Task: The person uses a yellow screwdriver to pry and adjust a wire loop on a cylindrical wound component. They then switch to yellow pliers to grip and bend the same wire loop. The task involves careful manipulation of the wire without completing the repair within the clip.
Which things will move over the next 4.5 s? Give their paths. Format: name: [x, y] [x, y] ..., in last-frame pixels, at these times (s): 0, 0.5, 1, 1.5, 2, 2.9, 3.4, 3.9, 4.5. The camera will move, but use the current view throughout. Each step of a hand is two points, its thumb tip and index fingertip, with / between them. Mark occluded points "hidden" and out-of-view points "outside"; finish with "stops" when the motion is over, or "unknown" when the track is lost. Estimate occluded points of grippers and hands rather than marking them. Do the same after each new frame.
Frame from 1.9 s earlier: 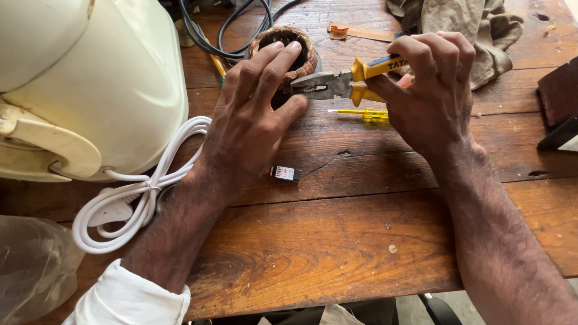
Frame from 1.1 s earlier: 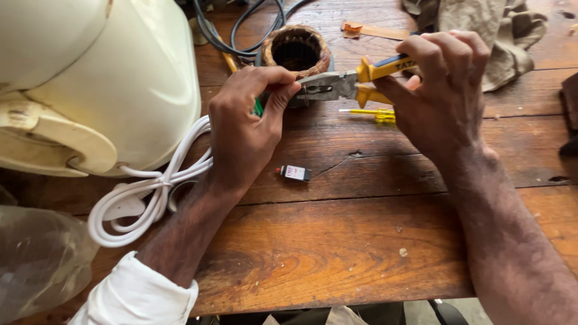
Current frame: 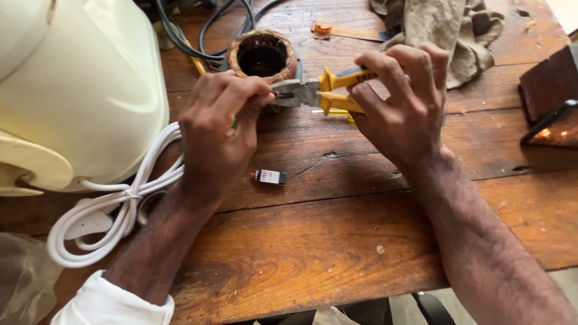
yellow-handled pliers: [325, 92] [314, 104] [322, 104] [329, 102] [325, 101] [334, 91] stops
left hand: [274, 92]/[267, 86] [262, 95]/[247, 84] [254, 92]/[257, 75] [263, 103]/[263, 82] [263, 101]/[258, 87] [272, 97]/[263, 86] [266, 97]/[255, 90] [263, 101]/[257, 91] [259, 97]/[253, 89]
right hand: [344, 86]/[361, 90] [323, 111]/[337, 86] [330, 119]/[339, 90] [336, 121]/[344, 89] [333, 118]/[342, 85] [342, 90]/[383, 76] [338, 85]/[378, 77] [344, 85]/[377, 82] [343, 85]/[377, 82]

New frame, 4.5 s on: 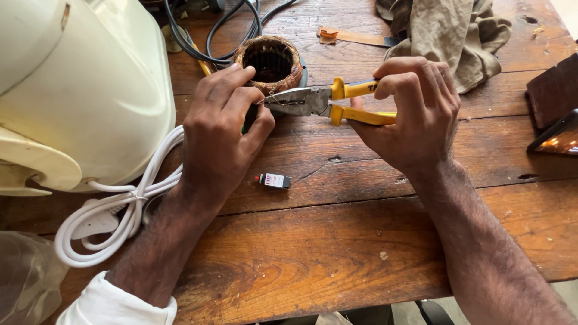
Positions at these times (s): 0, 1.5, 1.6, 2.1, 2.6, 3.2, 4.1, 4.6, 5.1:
yellow-handled pliers: [336, 101] [342, 96] [346, 94] [356, 86] [356, 80] [339, 97] [331, 117] [328, 111] [329, 119]
small yellow tester screwdriver: [362, 121] [362, 121] [362, 121] [362, 121] [362, 121] [362, 121] [352, 101] [348, 92] [368, 99]
left hand: [264, 106]/[258, 98] [265, 105]/[260, 96] [264, 107]/[259, 95] [280, 107]/[270, 92] [266, 93]/[257, 85] [268, 91]/[264, 81] [287, 99]/[282, 91] [284, 95]/[279, 88] [288, 98]/[283, 88]
right hand: [349, 94]/[383, 93] [347, 103]/[375, 103] [349, 96]/[375, 99] [359, 99]/[387, 104] [360, 94]/[380, 92] [347, 116]/[360, 103] [339, 137]/[348, 121] [333, 137]/[343, 109] [330, 139]/[350, 132]

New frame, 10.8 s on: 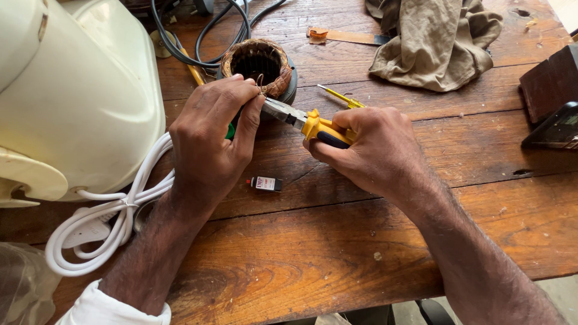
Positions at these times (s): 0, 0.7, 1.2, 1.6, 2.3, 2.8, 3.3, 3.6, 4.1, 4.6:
yellow-handled pliers: [312, 124] [310, 123] [306, 123] [308, 113] [321, 101] [335, 88] [332, 94] [331, 95] [320, 100] [317, 101]
cylindrical copper-wound motor stator: [258, 70] [258, 70] [258, 70] [258, 70] [258, 70] [258, 70] [258, 70] [258, 70] [247, 81] [241, 83]
left hand: [261, 98]/[256, 92] [259, 98]/[256, 91] [253, 96]/[250, 89] [244, 98]/[243, 94] [224, 121]/[224, 134] [253, 116]/[245, 116] [254, 111]/[245, 112] [263, 120]/[240, 131] [261, 119]/[229, 137] [217, 97]/[214, 125]
right hand: [311, 146]/[330, 145] [309, 145]/[328, 144] [305, 146]/[326, 150] [319, 139]/[325, 124] [332, 114]/[344, 106] [345, 101]/[359, 100] [343, 109]/[358, 106] [339, 109]/[356, 106] [336, 111]/[344, 106] [330, 118]/[341, 107]

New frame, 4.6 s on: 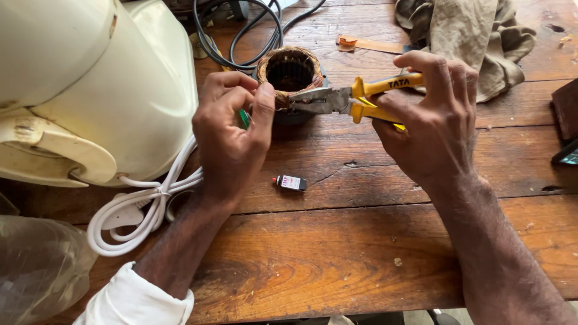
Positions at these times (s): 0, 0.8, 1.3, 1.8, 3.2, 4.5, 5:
yellow-handled pliers: [356, 100] [335, 108] [328, 116] [323, 127] [402, 57] [388, 55] [398, 63]
cylindrical copper-wound motor stator: [292, 79] [303, 75] [305, 80] [304, 83] [295, 81] [294, 86] [294, 86]
left hand: [269, 90]/[262, 116] [324, 113]/[296, 122] [332, 124]/[306, 126] [318, 106]/[298, 115] [295, 118]/[289, 105] [263, 83]/[256, 106] [295, 114]/[297, 103]
right hand: [367, 118]/[379, 107] [353, 124]/[361, 112] [339, 132]/[353, 122] [334, 156]/[343, 138] [390, 98]/[387, 68] [383, 101]/[375, 74] [391, 109]/[386, 82]

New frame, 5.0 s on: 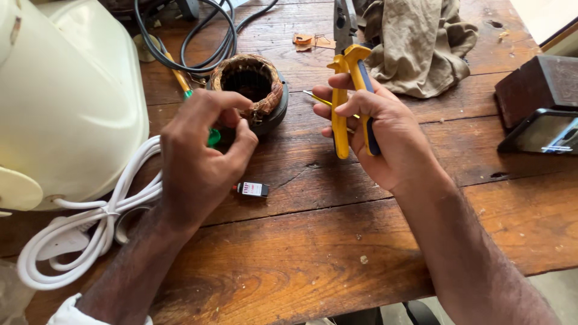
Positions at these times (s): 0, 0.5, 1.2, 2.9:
yellow-handled pliers: [349, 61] [354, 62] [346, 69] [376, 147]
cylindrical copper-wound motor stator: [249, 89] [255, 89] [250, 93] [306, 156]
left hand: [247, 119]/[246, 107] [260, 124]/[268, 112] [250, 129]/[256, 113] unknown
right hand: [345, 108]/[339, 81] [350, 108]/[343, 82] [336, 114]/[329, 97] [374, 187]/[385, 157]

